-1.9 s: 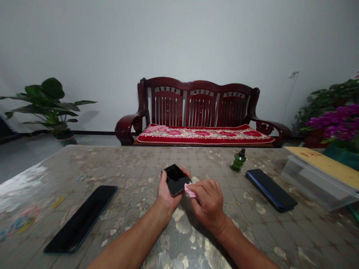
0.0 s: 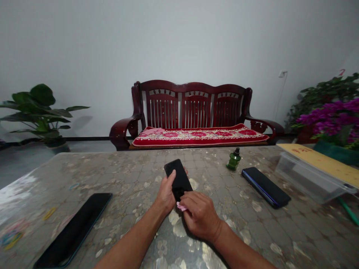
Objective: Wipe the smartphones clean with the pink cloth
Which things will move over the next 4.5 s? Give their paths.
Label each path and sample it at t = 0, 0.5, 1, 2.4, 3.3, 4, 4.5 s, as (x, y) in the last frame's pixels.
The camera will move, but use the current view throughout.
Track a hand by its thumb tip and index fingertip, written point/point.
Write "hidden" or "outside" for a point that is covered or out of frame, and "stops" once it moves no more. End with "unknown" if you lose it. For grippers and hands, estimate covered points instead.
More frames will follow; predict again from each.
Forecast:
black smartphone: (179, 181) (180, 184) (181, 187) (189, 195) (191, 190) stops
small pink cloth: (181, 206) (182, 205) (183, 204) (202, 194) (204, 189) stops
left hand: (176, 169)/(181, 169) (173, 166)/(173, 166) (171, 172)/(171, 169) (181, 201)/(184, 177) (182, 198)/(183, 177) (182, 197)/(181, 178) (185, 199)/(180, 183)
right hand: (186, 209)/(179, 208) (186, 207)/(182, 208) (188, 207)/(184, 208) (202, 194)/(202, 198) (205, 190)/(204, 194) (205, 190)/(204, 193) (204, 187)/(203, 191)

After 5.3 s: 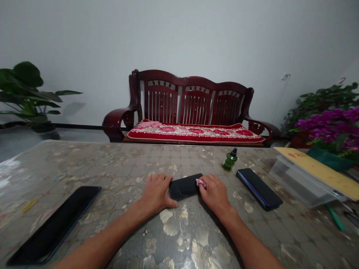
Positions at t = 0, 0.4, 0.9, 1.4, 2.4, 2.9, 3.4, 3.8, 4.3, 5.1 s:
small pink cloth: (200, 182) (191, 189) (191, 189) (191, 190) (191, 190) (192, 185) (191, 186) (192, 179) (184, 178) (178, 181)
right hand: (200, 181)/(200, 186) (193, 187)/(192, 191) (192, 187)/(192, 191) (192, 189)/(192, 193) (193, 189)/(193, 191) (194, 185)/(194, 188) (192, 184)/(192, 188) (193, 177)/(193, 181) (186, 178)/(186, 181) (180, 181)/(179, 182)

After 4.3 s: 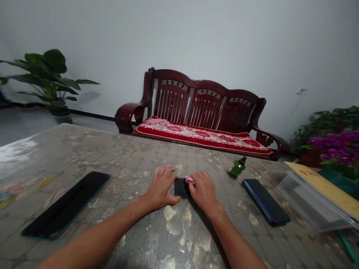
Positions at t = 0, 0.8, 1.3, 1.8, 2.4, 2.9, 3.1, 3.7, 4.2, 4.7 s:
black smartphone: (187, 188) (187, 188) (187, 189) (190, 188) (191, 189) (192, 188) (192, 189) (193, 187) stops
small pink cloth: (190, 179) (183, 181) (185, 183) (191, 185) (194, 186) (195, 183) (193, 186) (186, 187) (183, 186) (182, 186)
right hand: (192, 179)/(192, 182) (186, 181)/(184, 182) (188, 184)/(186, 186) (196, 180)/(193, 177) (196, 191)/(192, 181) (198, 186)/(193, 183) (194, 189)/(190, 187) (192, 191)/(186, 193) (188, 191)/(182, 191) (185, 192)/(180, 192)

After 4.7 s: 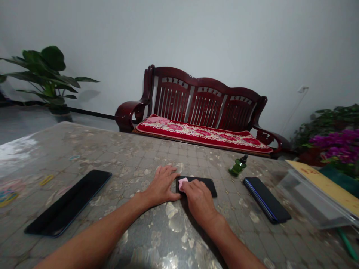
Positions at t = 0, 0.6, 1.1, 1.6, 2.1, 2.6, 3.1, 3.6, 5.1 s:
small pink cloth: (183, 184) (196, 181) (205, 185) (201, 187) (201, 187) (194, 186) (185, 185) (197, 181) (201, 183)
right hand: (186, 190)/(182, 190) (200, 187)/(194, 186) (209, 192)/(202, 190) (204, 193)/(198, 192) (203, 193)/(197, 194) (196, 193)/(192, 192) (187, 193)/(182, 190) (199, 189)/(193, 186) (204, 188)/(197, 186)

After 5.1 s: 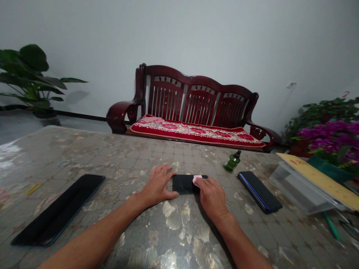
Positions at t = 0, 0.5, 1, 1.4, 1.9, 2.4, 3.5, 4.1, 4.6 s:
small pink cloth: (197, 180) (192, 184) (192, 185) (200, 184) (204, 181) (201, 181) (180, 187) (179, 178) (177, 178)
right hand: (200, 185)/(193, 183) (198, 192)/(190, 190) (196, 192)/(189, 190) (203, 188)/(196, 187) (207, 185)/(201, 182) (204, 185)/(198, 183) (183, 192)/(178, 193) (183, 182)/(177, 183) (180, 182)/(175, 183)

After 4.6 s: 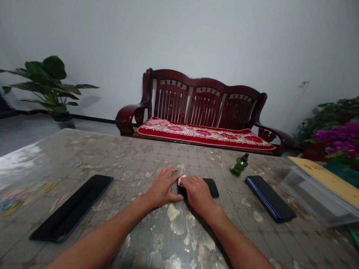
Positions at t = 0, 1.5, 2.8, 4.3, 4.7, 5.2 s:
small pink cloth: (182, 181) (196, 182) (208, 180) (205, 189) (202, 190) (212, 183)
left hand: (180, 199)/(182, 179) (180, 199)/(181, 179) (180, 198)/(181, 178) (180, 197)/(181, 178) (179, 197)/(181, 179) (182, 191)/(182, 182)
right hand: (185, 185)/(180, 186) (199, 186)/(192, 186) (214, 186)/(205, 184) (207, 196)/(200, 194) (206, 196)/(198, 195) (219, 189)/(209, 183)

